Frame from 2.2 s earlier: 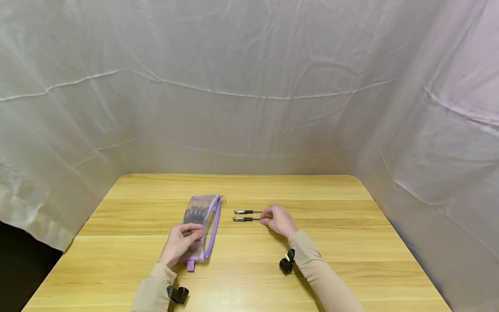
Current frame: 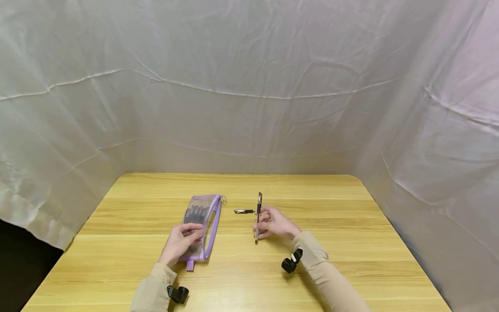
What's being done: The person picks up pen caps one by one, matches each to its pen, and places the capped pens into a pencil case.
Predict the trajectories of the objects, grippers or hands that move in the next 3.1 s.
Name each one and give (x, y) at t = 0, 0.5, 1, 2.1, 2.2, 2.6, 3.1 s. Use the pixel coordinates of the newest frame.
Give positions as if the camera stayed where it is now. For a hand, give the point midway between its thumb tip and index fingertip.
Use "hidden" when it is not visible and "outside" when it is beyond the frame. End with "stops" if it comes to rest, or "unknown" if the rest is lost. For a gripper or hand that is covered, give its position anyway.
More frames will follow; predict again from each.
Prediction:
black capped gel pen: (258, 218) (244, 221) (225, 223) hidden hidden hidden hidden
right hand: (257, 220) (244, 222) (226, 223) (260, 209) (261, 209) stops

